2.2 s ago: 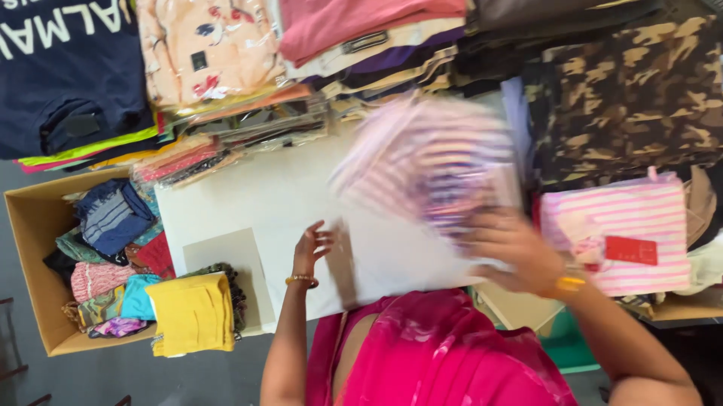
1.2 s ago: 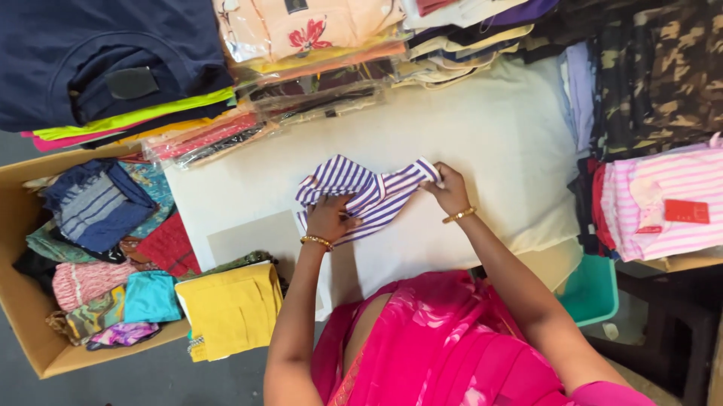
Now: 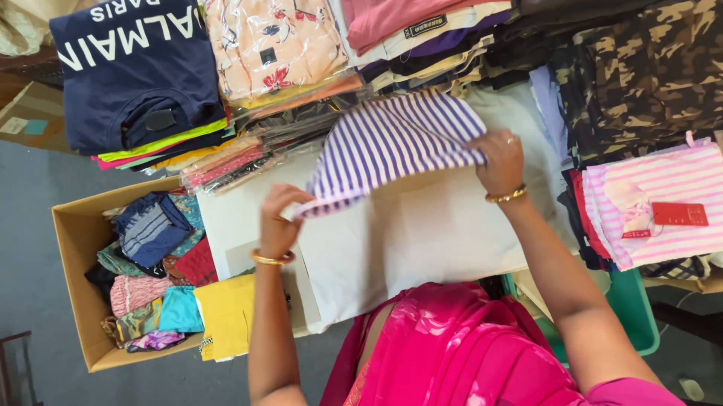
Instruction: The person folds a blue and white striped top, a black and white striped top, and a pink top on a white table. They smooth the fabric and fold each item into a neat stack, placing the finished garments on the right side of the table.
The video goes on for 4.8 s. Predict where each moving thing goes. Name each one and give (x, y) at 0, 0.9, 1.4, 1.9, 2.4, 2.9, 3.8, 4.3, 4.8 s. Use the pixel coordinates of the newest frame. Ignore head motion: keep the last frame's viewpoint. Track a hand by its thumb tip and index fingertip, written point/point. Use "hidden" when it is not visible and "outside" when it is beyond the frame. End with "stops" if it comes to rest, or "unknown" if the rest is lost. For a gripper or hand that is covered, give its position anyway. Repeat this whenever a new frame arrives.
blue and white striped top: (393, 144) (401, 191) (403, 201) (408, 196) (411, 201) (409, 204) (410, 208) (410, 199) (410, 199)
left hand: (312, 209)/(312, 199) (356, 243)/(348, 233) (351, 243)/(344, 238) (383, 241)/(382, 224) (344, 195)/(326, 184) (340, 189)/(337, 185) (337, 200)/(333, 189) (386, 216)/(377, 191) (387, 213)/(375, 192)
right hand: (481, 157)/(469, 148) (466, 209)/(474, 200) (477, 211)/(486, 207) (443, 230)/(438, 208) (464, 173)/(461, 154) (462, 160)/(458, 160) (456, 167)/(456, 158) (450, 181)/(459, 156) (456, 174)/(464, 151)

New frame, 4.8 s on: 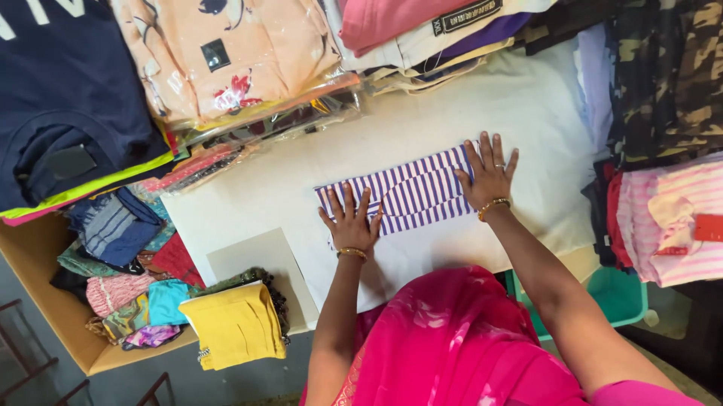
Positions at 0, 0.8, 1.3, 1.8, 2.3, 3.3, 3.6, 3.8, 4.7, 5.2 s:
blue and white striped top: (404, 194) (397, 205) (397, 220) (365, 232) (364, 238) (403, 217) (406, 208) (411, 202) (406, 208) (401, 207)
left hand: (378, 213)/(365, 188) (455, 256)/(463, 235) (464, 272)/(449, 236) (376, 280)/(350, 263) (361, 276)/(345, 265) (381, 274)/(390, 263) (366, 202)/(369, 198) (373, 184)/(378, 193) (367, 184)/(366, 188) (369, 193)/(357, 186)
right hand: (458, 169)/(468, 142) (460, 165)/(467, 149) (438, 181)/(429, 169) (340, 210)/(337, 210) (335, 216)/(328, 208) (463, 241)/(446, 241) (436, 188)/(437, 173) (432, 164)/(434, 156) (427, 165)/(433, 154) (427, 195)/(437, 171)

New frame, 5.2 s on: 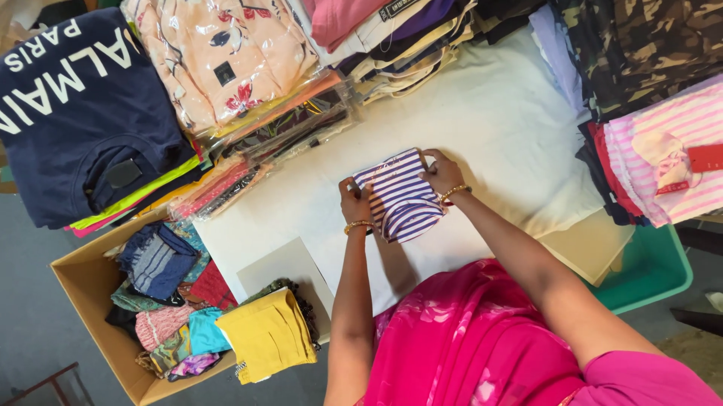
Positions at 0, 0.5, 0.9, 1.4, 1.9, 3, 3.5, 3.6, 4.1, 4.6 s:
blue and white striped top: (398, 195) (396, 195) (392, 195) (390, 199) (395, 193) (395, 193) (403, 191) (402, 189) (407, 199) (412, 197)
left hand: (365, 185)/(353, 181) (364, 196)/(361, 195) (376, 220)/(353, 198) (374, 205)/(364, 185) (389, 190)/(382, 168) (365, 211)/(353, 197) (387, 224)/(374, 217) (387, 224)/(375, 220) (373, 216)/(367, 210) (371, 183)/(364, 176)
right hand: (418, 177)/(423, 154) (420, 191)/(427, 165) (423, 199)/(425, 180) (404, 198)/(399, 177) (397, 192)/(391, 166) (457, 168)/(460, 151) (443, 199)/(448, 200) (442, 202)/(449, 202) (441, 203)/(445, 196) (423, 163)/(425, 150)

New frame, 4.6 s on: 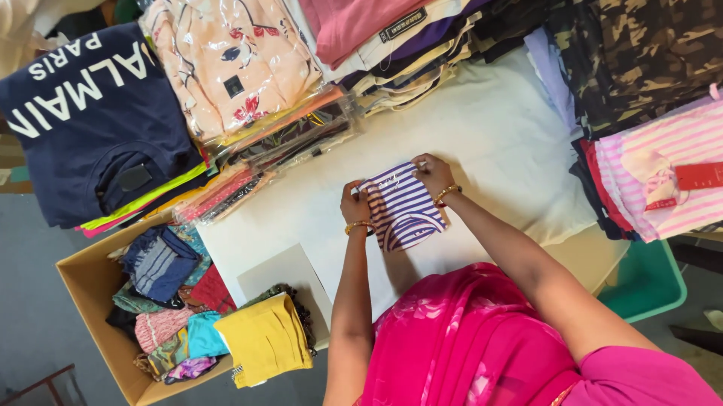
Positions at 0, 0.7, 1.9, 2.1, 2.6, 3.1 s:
blue and white striped top: (402, 205) (391, 211) (389, 214) (389, 219) (387, 213) (448, 224)
left hand: (363, 191)/(357, 184) (366, 232)/(358, 215) (360, 199)/(344, 182) (360, 210)/(347, 206) (378, 235)/(368, 233) (426, 231)/(423, 229)
right hand: (412, 173)/(415, 161) (419, 218)/(419, 195) (399, 191)/(392, 162) (404, 205)/(401, 186) (411, 222)/(415, 214) (471, 238)/(467, 219)

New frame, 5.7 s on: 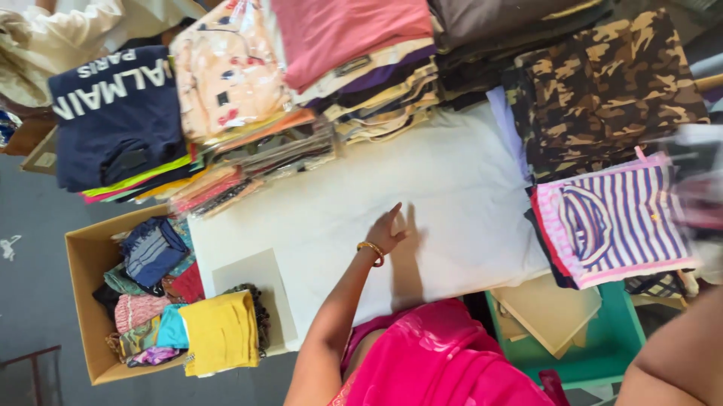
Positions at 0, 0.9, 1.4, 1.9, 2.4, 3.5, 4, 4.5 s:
black and white striped top: hidden (273, 194) (302, 223) (309, 240) (324, 248) (323, 204) (327, 211) (340, 215)
left hand: (402, 238)/(398, 205) (258, 223)/(241, 202) (285, 269)/(293, 254) (288, 251)/(286, 245) (290, 212)/(276, 200) (291, 259)/(291, 234) (271, 272)/(277, 267) (288, 242)/(286, 230)

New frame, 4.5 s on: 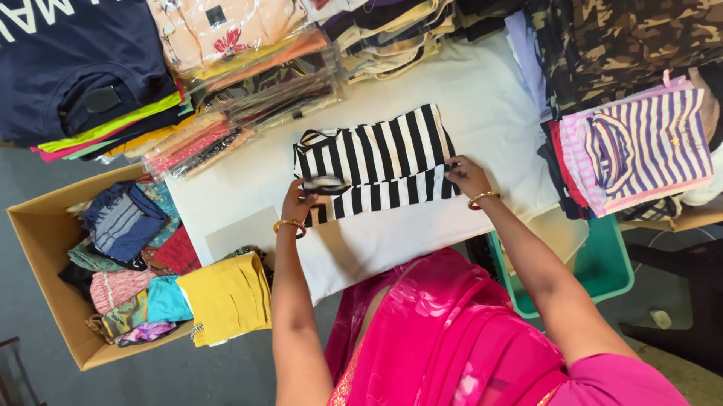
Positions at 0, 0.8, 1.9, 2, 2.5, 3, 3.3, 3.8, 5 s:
black and white striped top: (377, 166) (380, 171) (388, 176) (390, 180) (396, 174) (390, 181) (385, 187) (387, 192) (384, 166)
left hand: (318, 201)/(314, 189) (317, 233)/(308, 208) (333, 190)/(325, 172) (329, 177)/(317, 155) (324, 141)/(301, 136) (315, 169)/(316, 156) (320, 211)/(330, 202) (308, 185)/(307, 180) (350, 187)/(333, 166)
right hand: (447, 176)/(448, 165) (466, 190)/(462, 176) (444, 149)/(441, 134) (435, 135)/(430, 117) (430, 125)/(427, 108) (440, 134)/(437, 131) (452, 161)/(444, 159) (437, 146)/(437, 139) (425, 154)/(427, 131)

